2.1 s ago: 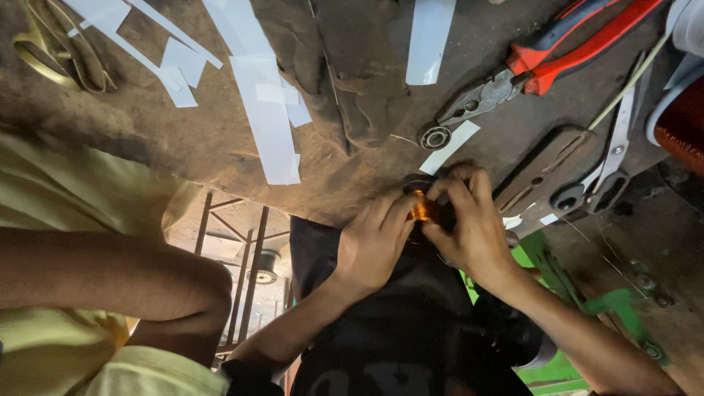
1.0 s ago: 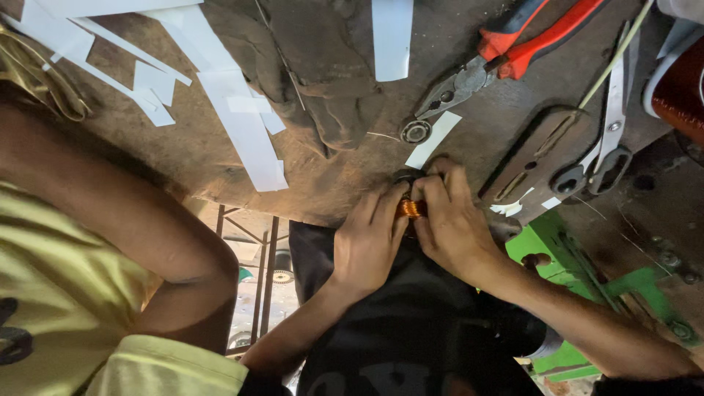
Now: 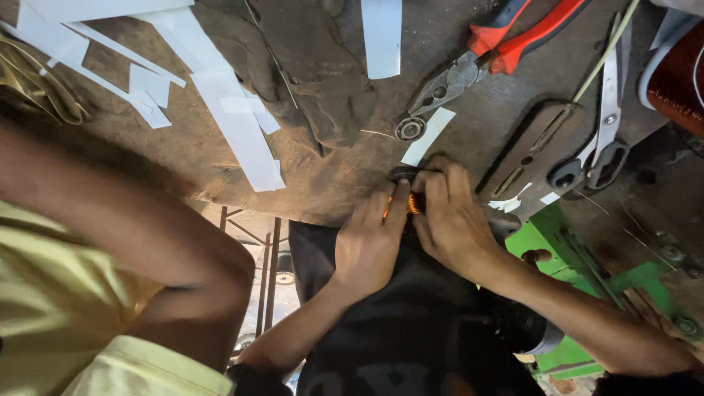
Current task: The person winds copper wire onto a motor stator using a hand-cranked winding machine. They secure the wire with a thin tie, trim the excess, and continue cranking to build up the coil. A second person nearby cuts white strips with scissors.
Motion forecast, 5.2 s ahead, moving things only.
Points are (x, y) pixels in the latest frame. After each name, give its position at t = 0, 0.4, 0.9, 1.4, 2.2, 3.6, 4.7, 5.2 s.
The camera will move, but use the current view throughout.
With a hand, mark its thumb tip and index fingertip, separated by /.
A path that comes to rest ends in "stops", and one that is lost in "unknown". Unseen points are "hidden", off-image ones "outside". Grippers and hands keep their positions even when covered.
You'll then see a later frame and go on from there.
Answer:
copper wire coil: (408, 205) (409, 201) (411, 210) (414, 205) (417, 202) (414, 225) (413, 223) (420, 216)
small dark coil former plate: (404, 177) (407, 177) (408, 178) (413, 177) (414, 178) (415, 191) (421, 191) (426, 180)
left hand: (396, 217)/(403, 182) (399, 211)/(402, 179) (408, 217)/(407, 190) (409, 213)/(408, 185) (410, 217)/(406, 184) (401, 233)/(415, 196) (397, 230)/(406, 192) (399, 222)/(423, 182)
right hand: (421, 217)/(422, 183) (421, 216)/(424, 176) (421, 224)/(421, 179) (420, 221)/(428, 181) (423, 222)/(424, 182) (440, 193)/(430, 170) (438, 208)/(428, 173) (463, 213)/(460, 178)

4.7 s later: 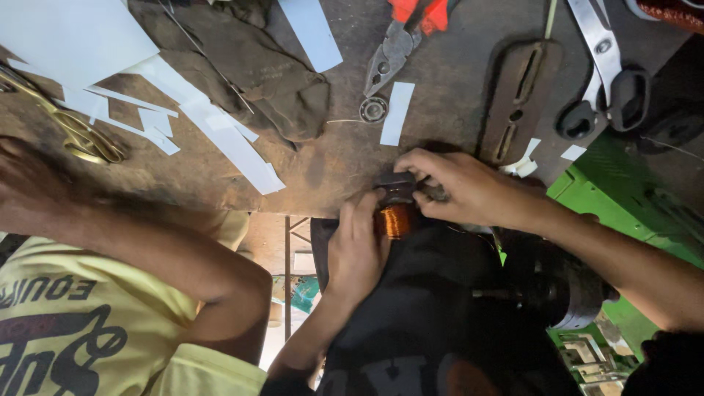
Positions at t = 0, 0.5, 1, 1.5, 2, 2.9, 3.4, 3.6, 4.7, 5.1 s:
copper wire coil: (394, 221) (396, 213) (390, 200) (389, 200) (383, 203) (377, 199) (375, 200) (374, 198) stops
small dark coil former plate: (396, 188) (394, 177) (387, 168) (391, 169) (386, 170) (377, 173) (378, 174) (378, 172) (374, 173) (374, 168)
short white insulation strip: (397, 113) (397, 113) (397, 113) (397, 113) (394, 116) (398, 181) (418, 202) (418, 200) (413, 200) (411, 206)
left hand: (384, 230)/(377, 192) (380, 222)/(387, 180) (376, 208)/(382, 169) (376, 205)/(383, 168) (372, 211)/(376, 173) (362, 212)/(367, 171) (363, 210)/(368, 174) (365, 209)/(369, 171) (363, 200)/(372, 169) (362, 199)/(371, 160)
right hand: (417, 202)/(399, 170) (438, 202)/(427, 168) (548, 25)/outside (492, 68)/(501, 42) (417, 136)/(389, 111) (403, 192)/(393, 166) (401, 181)/(403, 170) (399, 181)/(398, 171) (397, 180)/(396, 169) (396, 183)/(393, 174)

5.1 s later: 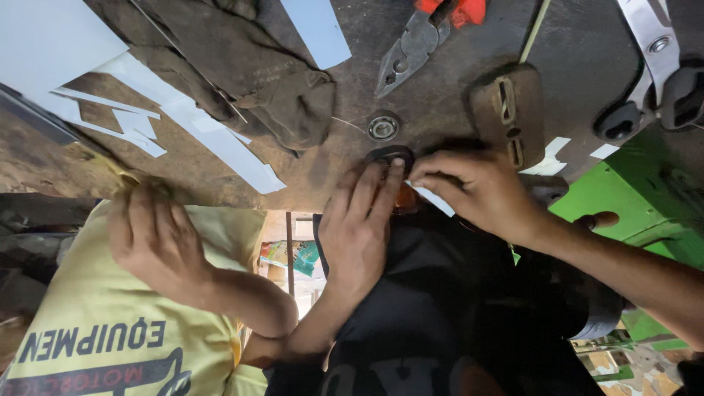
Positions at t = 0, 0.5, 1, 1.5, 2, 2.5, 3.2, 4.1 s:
copper wire coil: (403, 197) (404, 195) (402, 197) (394, 221) (387, 225) (398, 222) (414, 264) (408, 271)
short white insulation strip: (432, 198) (431, 194) (423, 147) (453, 115) stops
left hand: (383, 202)/(395, 160) (383, 201)/(392, 166) (384, 204)/(391, 177) (379, 218)/(386, 201) (390, 239)/(384, 215) (394, 203)/(389, 194) (414, 251)/(408, 242) (402, 268)/(396, 257)
right hand: (421, 181)/(417, 171) (420, 177)/(417, 164) (431, 160)/(431, 135) (411, 242)/(388, 176) (410, 240)/(403, 207) (456, 288)/(459, 259) (423, 276)/(441, 238) (418, 284)/(413, 266)

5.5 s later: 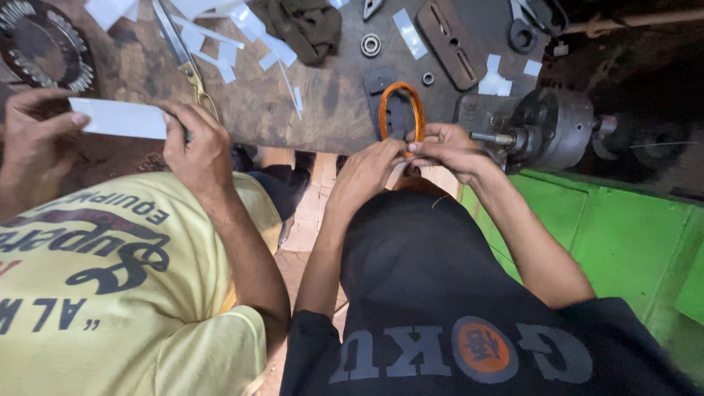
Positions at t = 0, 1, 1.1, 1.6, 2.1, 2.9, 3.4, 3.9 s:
copper wire coil: (401, 116) (401, 110) (401, 104) (402, 88) (403, 73) (401, 73) (402, 77) (405, 83)
left hand: (401, 160)/(398, 151) (397, 151)/(397, 145) (399, 147)/(396, 142) (399, 133)/(398, 126) (407, 119)/(399, 115) (408, 117)/(398, 109) (410, 120)/(401, 114) (409, 127)/(403, 120)
right hand: (414, 146)/(410, 139) (453, 231)/(439, 191) (506, 181)/(484, 154) outside outside unknown

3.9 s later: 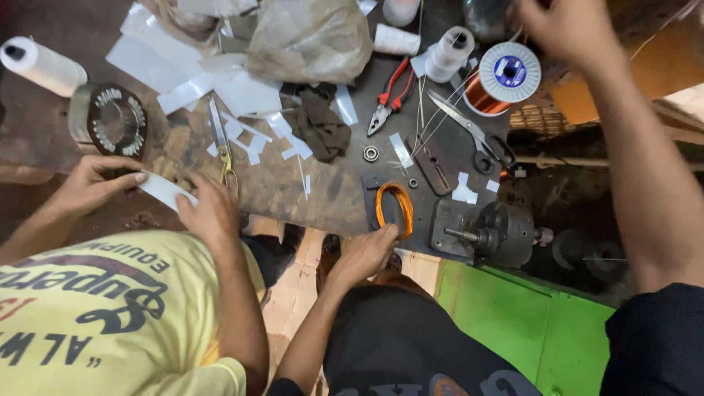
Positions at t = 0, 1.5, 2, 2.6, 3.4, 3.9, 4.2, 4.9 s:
copper wire coil: (394, 210) (390, 211) (397, 204) (411, 207) (405, 205) (407, 206) (403, 207) (411, 207)
white tying thread: hidden (439, 126) (588, 90) (528, 138) (458, 175) (456, 175) (452, 177) (462, 170)
left hand: (394, 243)/(389, 237) (388, 248)/(391, 240) (395, 239)/(393, 233) (407, 238)/(401, 231) (408, 236)/(402, 229) (408, 241)/(389, 218) (411, 236)/(399, 223) (404, 220)/(405, 212)

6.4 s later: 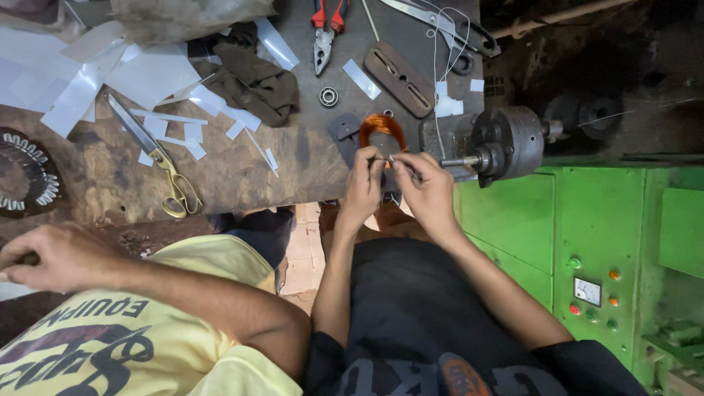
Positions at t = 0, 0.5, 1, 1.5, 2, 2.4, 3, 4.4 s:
copper wire coil: (382, 139) (386, 140) (386, 142) (382, 139) (380, 135) (380, 134) (385, 132) (398, 131)
white tying thread: (437, 121) (437, 122) (436, 125) (434, 124) (431, 117) (434, 115) (440, 112) (460, 115)
left hand: (379, 161)/(378, 154) (381, 163)/(379, 148) (390, 167)/(391, 152) (393, 164)/(392, 153) (391, 162)/(390, 153) (392, 164)/(388, 147) (384, 155)/(391, 136) (404, 160)/(405, 155)
right hand: (396, 168)/(396, 158) (393, 172)/(396, 161) (404, 167)/(407, 166) (404, 168)/(410, 161) (406, 166)/(405, 162) (411, 165)/(409, 161) (409, 162)/(410, 158) (411, 171)/(409, 168)

